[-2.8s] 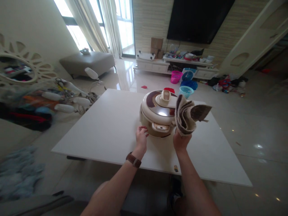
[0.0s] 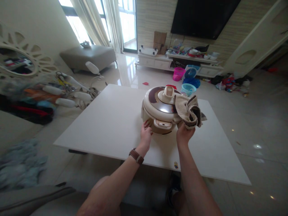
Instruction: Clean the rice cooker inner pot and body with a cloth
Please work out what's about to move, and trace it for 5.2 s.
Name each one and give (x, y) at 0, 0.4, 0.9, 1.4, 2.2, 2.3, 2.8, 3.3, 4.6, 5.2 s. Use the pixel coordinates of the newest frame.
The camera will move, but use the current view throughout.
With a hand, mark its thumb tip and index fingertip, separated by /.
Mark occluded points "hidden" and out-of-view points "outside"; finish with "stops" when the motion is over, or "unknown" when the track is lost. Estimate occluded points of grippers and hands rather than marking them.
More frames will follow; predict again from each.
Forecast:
beige patterned cloth: (189, 112) (191, 125) (183, 130) (172, 135) (169, 136) (168, 136) (192, 124) (193, 122) hidden (190, 121)
left hand: (152, 129)/(149, 121) (150, 125)/(146, 118) (150, 124)/(146, 117) (147, 123)/(145, 117) (140, 119)/(141, 116) (141, 120)/(141, 116) (147, 121)/(145, 114) stops
right hand: (184, 120)/(188, 115) (186, 123)/(186, 122) unknown

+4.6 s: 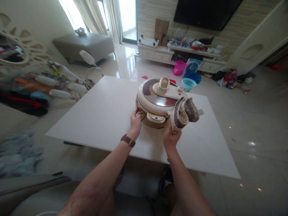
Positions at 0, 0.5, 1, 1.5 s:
beige patterned cloth: hidden (185, 116) (179, 121) (175, 125)

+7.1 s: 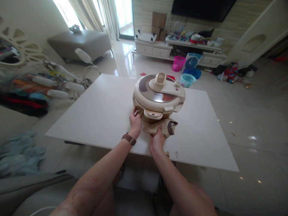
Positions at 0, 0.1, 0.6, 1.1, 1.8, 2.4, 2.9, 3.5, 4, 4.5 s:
beige patterned cloth: (162, 128) (161, 128) (161, 126) (158, 127) (177, 118) (171, 124) (175, 121) (162, 127) (145, 130) (178, 130)
left hand: (141, 116)/(137, 105) (141, 116)/(137, 105) (137, 114)/(137, 106) (136, 113)/(137, 107) (138, 114)/(138, 107) (138, 114)/(138, 107) (138, 114)/(138, 107) (136, 113)/(137, 107) (126, 110)/(126, 105) (130, 110)/(130, 106)
right hand: (159, 126)/(161, 123) (159, 126)/(161, 125) (165, 124)/(165, 121) (161, 125)/(162, 123) (168, 120)/(169, 117) (160, 124)/(162, 120) (169, 120)/(170, 118) (152, 127)/(151, 124) (146, 129)/(146, 126) (182, 131)/(184, 126)

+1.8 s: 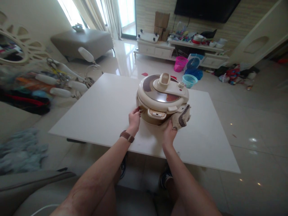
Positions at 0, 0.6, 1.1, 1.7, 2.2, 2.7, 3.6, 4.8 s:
beige patterned cloth: (180, 118) (174, 124) (178, 121) (165, 126) (147, 130) (181, 131) (185, 112) (181, 115)
left hand: (140, 114)/(140, 106) (141, 114)/(141, 106) (141, 113)/(141, 106) (139, 113)/(140, 107) (129, 109)/(129, 105) (134, 110)/(133, 105) (143, 114)/(141, 105) (143, 114)/(141, 106)
right hand: (171, 120)/(172, 117) (163, 124)/(165, 120) (171, 121)/(173, 118) (155, 127)/(153, 124) (149, 128)/(149, 126) (185, 131)/(187, 126) (173, 119)/(173, 116) (164, 122)/(167, 117)

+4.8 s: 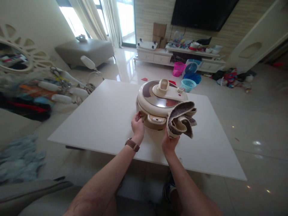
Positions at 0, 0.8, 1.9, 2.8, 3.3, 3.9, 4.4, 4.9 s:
beige patterned cloth: (181, 119) (172, 124) (162, 119) (195, 116) (174, 128) (176, 127) (182, 125) (181, 124)
left hand: (143, 119)/(141, 111) (141, 118)/(141, 111) (143, 116)/(141, 113) (146, 121)/(142, 111) (147, 120)/(142, 112) (148, 120)/(142, 112) (161, 128)/(161, 127) unknown
right hand: (165, 127)/(168, 122) (156, 136)/(157, 129) (151, 133)/(151, 125) (192, 120)/(193, 119) (171, 125)/(172, 123) (173, 125)/(174, 124) (182, 123)/(183, 121) (179, 123)/(180, 121)

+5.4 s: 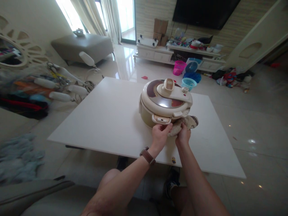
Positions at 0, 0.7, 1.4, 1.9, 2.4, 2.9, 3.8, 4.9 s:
beige and brown rice cooker: (165, 104) (159, 105) (152, 105) (152, 105) (152, 104) (157, 107) (161, 108) (162, 105)
beige patterned cloth: (184, 124) (188, 124) (188, 135) (196, 137) stops
left hand: (173, 123)/(172, 127) (144, 114)/(144, 126) (126, 111)/(131, 115) (144, 125)/(136, 116) (154, 129)/(137, 115) (159, 130)/(141, 113) (153, 124)/(143, 110) (150, 121)/(146, 112)
right hand: (181, 123)/(182, 121) (189, 123)/(190, 121) (201, 132)/(203, 133) (175, 114)/(175, 116) (174, 112)/(174, 116) (182, 117)/(178, 126) (180, 121)/(174, 129) (171, 119)/(171, 126)

